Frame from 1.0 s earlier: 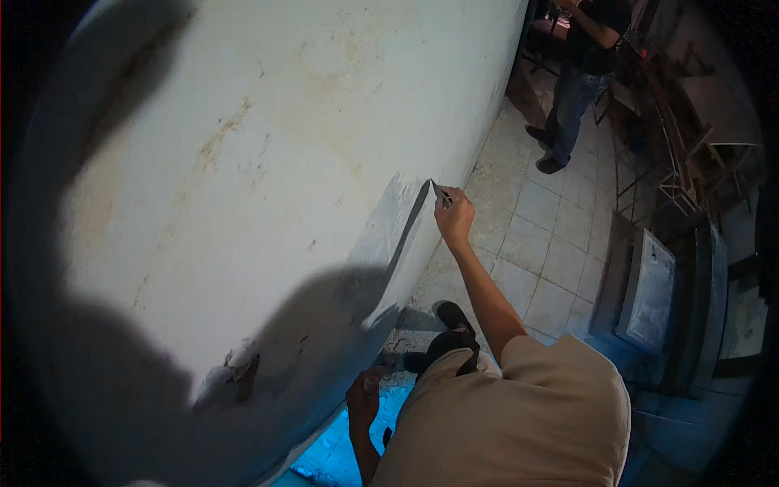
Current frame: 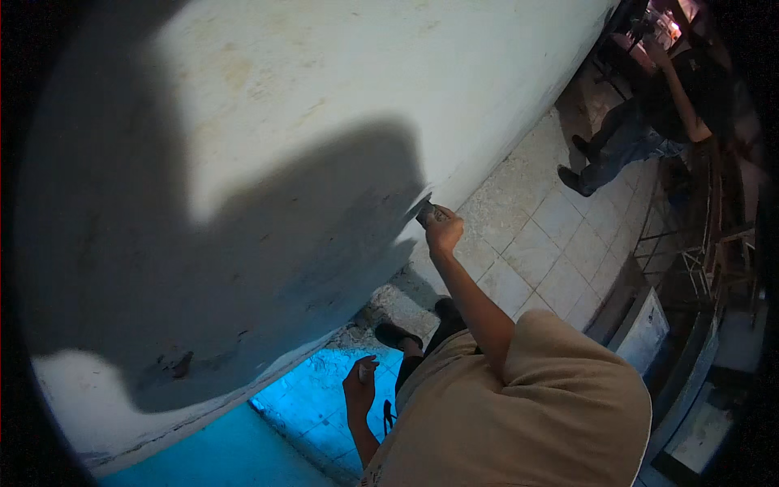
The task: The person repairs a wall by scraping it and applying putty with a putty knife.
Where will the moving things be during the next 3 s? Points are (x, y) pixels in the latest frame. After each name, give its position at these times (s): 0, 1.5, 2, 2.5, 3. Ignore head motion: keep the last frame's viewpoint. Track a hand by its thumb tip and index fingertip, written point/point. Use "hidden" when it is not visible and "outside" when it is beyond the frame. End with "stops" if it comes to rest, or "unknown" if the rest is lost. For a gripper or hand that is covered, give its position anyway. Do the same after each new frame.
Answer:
metal putty knife: (427, 214) (449, 212) (443, 204) (449, 196) (459, 197)
small gray scraper: (363, 371) (363, 415) (369, 416) (379, 409) (396, 405)
left hand: (370, 365)/(372, 359) (370, 412)/(372, 406) (376, 412)/(378, 406) (384, 407)/(385, 400) (400, 400)/(402, 394)
right hand: (432, 216)/(438, 210) (457, 210)/(458, 201) (457, 204)/(460, 197) (462, 191)/(464, 184) (459, 192)/(463, 187)

